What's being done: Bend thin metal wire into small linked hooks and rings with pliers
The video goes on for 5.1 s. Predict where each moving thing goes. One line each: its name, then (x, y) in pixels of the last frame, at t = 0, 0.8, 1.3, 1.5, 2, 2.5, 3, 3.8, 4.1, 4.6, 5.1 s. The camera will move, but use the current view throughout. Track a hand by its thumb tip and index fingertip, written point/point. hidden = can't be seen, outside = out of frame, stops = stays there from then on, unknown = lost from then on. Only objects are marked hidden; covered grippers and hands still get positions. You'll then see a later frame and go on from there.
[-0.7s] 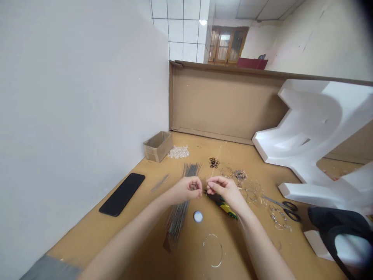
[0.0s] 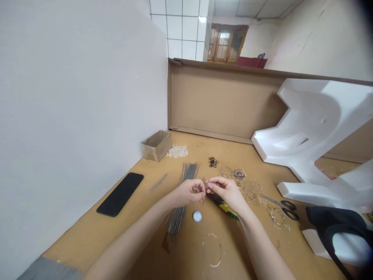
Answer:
large yellow-green pliers: (223, 205) (223, 205) (223, 205) (223, 205) (223, 205) (223, 205) (224, 206) (223, 196) (227, 202) (222, 198) (222, 200)
thin metal wire: (212, 170) (198, 191) (205, 191) (206, 191) (208, 195) (212, 183) (217, 168) (213, 169) (217, 164) (222, 173) (225, 176)
short wire piece: (205, 190) (196, 192) (203, 193) hidden hidden hidden hidden hidden hidden hidden hidden
left hand: (204, 197)/(203, 196) (197, 196)/(197, 198) (204, 197)/(203, 198) (208, 195)/(207, 195) (211, 197)/(209, 197) (215, 189)/(212, 188) (209, 181)/(204, 181) (205, 178)/(202, 180) (208, 181)/(204, 183) (212, 188)/(208, 190) (210, 191)/(211, 193)
right hand: (208, 185)/(206, 184) (201, 192)/(198, 194) (205, 189)/(205, 191) (207, 190)/(208, 192) (210, 193)/(210, 194) (213, 186)/(212, 187) (234, 218)/(227, 196) (235, 225)/(220, 216) (237, 223)/(226, 211) (234, 219)/(223, 211) (235, 218)/(224, 193)

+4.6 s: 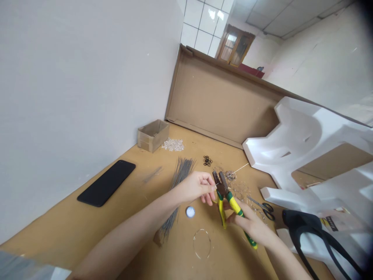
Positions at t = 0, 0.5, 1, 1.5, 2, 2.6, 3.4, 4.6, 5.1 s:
large yellow-green pliers: (227, 198) (227, 200) (232, 204) (228, 202) (230, 203) (234, 202) (216, 188) (226, 197) (224, 195)
thin metal wire: (231, 174) (232, 177) (230, 187) (234, 180) (228, 177) (204, 199) (215, 183) (224, 171) (226, 175)
left hand: (220, 188)/(214, 190) (216, 190)/(217, 192) (219, 194)/(224, 196) (218, 193)/(217, 193) (215, 190)/(213, 190) (218, 194)/(214, 194) (217, 183)/(214, 184) (214, 182)/(211, 184) (216, 186)/(213, 188)
right hand: (233, 218)/(222, 209) (233, 217)/(224, 193) (238, 214)/(236, 186) (233, 226)/(223, 219) (233, 225)/(224, 216) (240, 215)/(229, 198) (214, 200)/(220, 178) (230, 222)/(218, 210) (229, 223)/(217, 211)

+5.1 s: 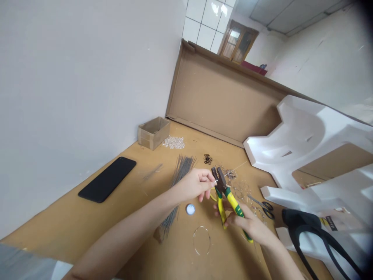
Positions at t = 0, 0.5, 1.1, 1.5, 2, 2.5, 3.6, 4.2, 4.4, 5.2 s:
large yellow-green pliers: (225, 194) (224, 194) (224, 196) (225, 196) (225, 196) (228, 198) (218, 189) (219, 190) (219, 191) (222, 192)
thin metal wire: (227, 173) (226, 176) (225, 176) (225, 175) (227, 177) (234, 179) (226, 176) stops
left hand: (217, 184)/(214, 187) (215, 184)/(213, 186) (214, 185)/(212, 187) (213, 185)/(212, 187) (213, 187)/(213, 187) (217, 187)/(215, 189) (210, 180)/(211, 182) (211, 181)/(211, 187) (213, 182)/(212, 187) (216, 183)/(215, 186)
right hand: (229, 221)/(217, 209) (229, 221)/(218, 210) (229, 219)/(223, 213) (230, 218)/(224, 212) (229, 219)/(224, 214) (225, 215)/(223, 209) (215, 194)/(215, 195) (217, 201)/(212, 195) unknown

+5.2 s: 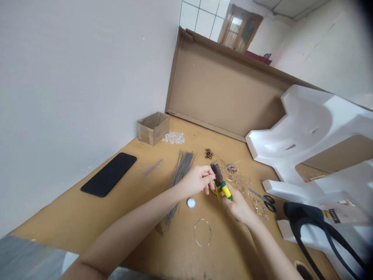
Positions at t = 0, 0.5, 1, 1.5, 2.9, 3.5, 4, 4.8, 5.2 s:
large yellow-green pliers: (222, 186) (221, 186) (221, 186) (221, 186) (222, 193) (225, 192) (230, 206) stops
thin metal wire: (226, 169) (224, 168) (223, 168) (221, 171) (219, 174) (223, 173) (219, 178) stops
left hand: (216, 177)/(215, 180) (215, 177)/(214, 181) (213, 176)/(213, 180) (213, 177)/(213, 181) (207, 179)/(206, 184) (205, 178)/(203, 180) (208, 182)/(205, 184) (213, 183)/(209, 186) (215, 179)/(213, 184)
right hand: (224, 199)/(219, 193) (222, 199)/(219, 195) (222, 199)/(218, 194) (222, 198)/(217, 192) (220, 199)/(217, 196) (225, 196)/(228, 190) (222, 188)/(219, 182) (216, 184)/(211, 181) (217, 181)/(215, 182)

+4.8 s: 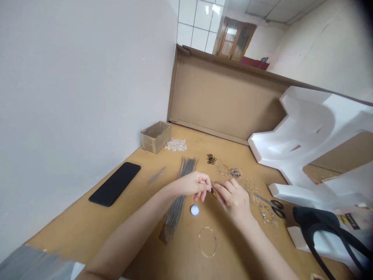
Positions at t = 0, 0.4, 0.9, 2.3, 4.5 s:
thin metal wire: (216, 184) (217, 183) (217, 178) (214, 175) (225, 176)
left hand: (214, 189)/(209, 192) (215, 185)/(214, 189) (212, 180)/(215, 181) (214, 178)/(212, 180) unknown
right hand: (216, 190)/(212, 186) (218, 186)/(216, 188) (217, 181)/(216, 181) (214, 176)/(211, 177) (228, 178)/(227, 178)

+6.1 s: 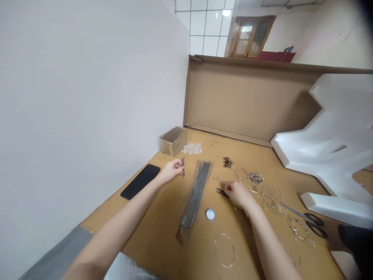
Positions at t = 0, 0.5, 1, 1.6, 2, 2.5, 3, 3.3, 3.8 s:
bunch of short cut wires: (183, 166) (185, 164) (180, 166) (182, 167) (185, 170) (231, 168) (227, 165) (225, 162) (223, 162)
left hand: (186, 167)/(182, 167) (187, 170)/(186, 169) (187, 174)/(186, 174) (188, 175)/(187, 176) (193, 180)/(192, 182) (224, 182)/(217, 183) (218, 171)/(215, 171) stops
right hand: (228, 190)/(227, 193) (190, 170)/(190, 166) (185, 169)/(185, 169) (186, 170)/(188, 175) (188, 170)/(191, 177) (222, 173)/(218, 174) (218, 175)/(217, 185) (219, 173)/(214, 180) (218, 174)/(213, 180)

